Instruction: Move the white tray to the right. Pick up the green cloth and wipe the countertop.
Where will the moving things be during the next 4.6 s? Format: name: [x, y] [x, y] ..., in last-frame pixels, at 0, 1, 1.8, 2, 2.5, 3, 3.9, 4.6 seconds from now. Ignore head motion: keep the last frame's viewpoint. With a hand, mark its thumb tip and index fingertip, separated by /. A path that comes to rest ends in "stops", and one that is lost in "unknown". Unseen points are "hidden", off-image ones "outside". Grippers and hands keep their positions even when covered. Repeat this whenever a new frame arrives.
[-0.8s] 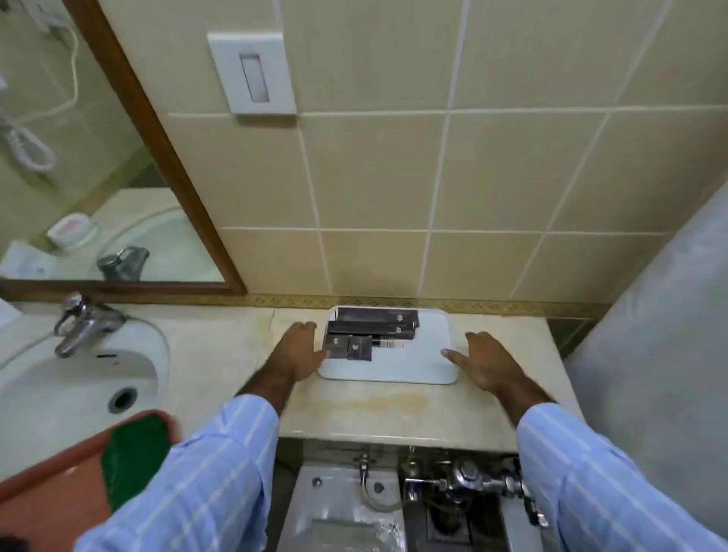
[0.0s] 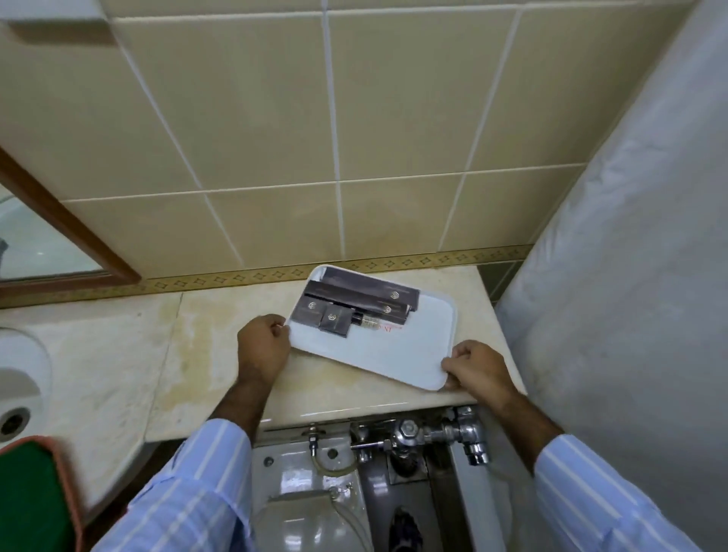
white tray with toiletries: [372, 327] [460, 332] [418, 330] stops
folded green cloth: [32, 501] [32, 501] [32, 501] [32, 501] [5, 522] [139, 400] [171, 332] [240, 337]
left hand: [284, 331]/[285, 329] [403, 280]/[389, 284] [64, 429]/[4, 402] [7, 481]/outside outside [165, 386]/[139, 361] [204, 326]/[182, 311] [264, 354]/[260, 326]
right hand: [448, 369]/[452, 366] [461, 381]/[479, 406] [96, 472]/[119, 401] [37, 549]/[66, 498] [33, 542]/[44, 535] [194, 385]/[203, 376] [304, 316]/[297, 290] [307, 310]/[297, 290]

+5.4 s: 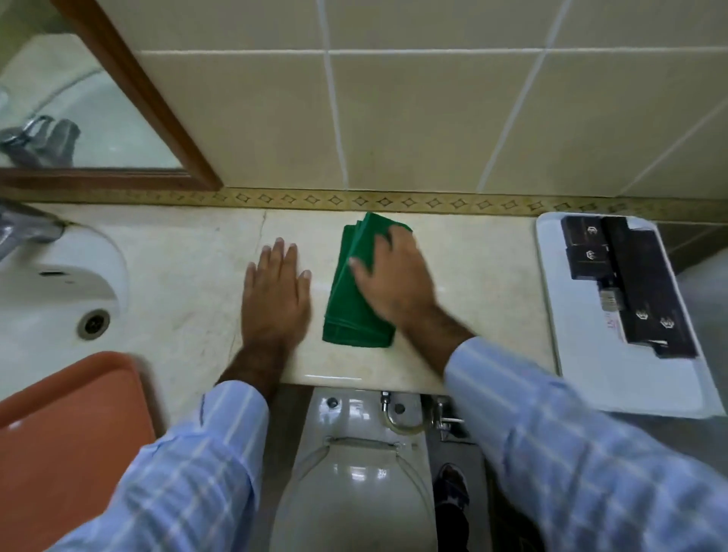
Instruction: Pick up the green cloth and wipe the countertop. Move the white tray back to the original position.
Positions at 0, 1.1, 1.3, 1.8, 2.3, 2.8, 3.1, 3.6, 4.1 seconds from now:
white tray with toiletries: [623, 313] [623, 313] [623, 313] [623, 313] [623, 313] [623, 313] [623, 313] [643, 320] [620, 321]
folded green cloth: [364, 281] [469, 343] [463, 335] [344, 313] [291, 293] [212, 256] stops
left hand: [299, 272]/[285, 246] [299, 270]/[287, 245] [299, 271]/[286, 246] [309, 275]/[289, 266] [241, 276]/[224, 269] [161, 267]/[160, 257] [324, 246]/[289, 210] [559, 249]/[539, 221] [488, 254]/[482, 248]
right hand: [358, 259]/[382, 243] [451, 340]/[501, 319] [441, 331]/[486, 308] [365, 303]/[384, 283] [324, 288]/[321, 274] [260, 267]/[258, 239] [408, 283]/[437, 242] [699, 403]/[712, 406] [719, 377]/outside

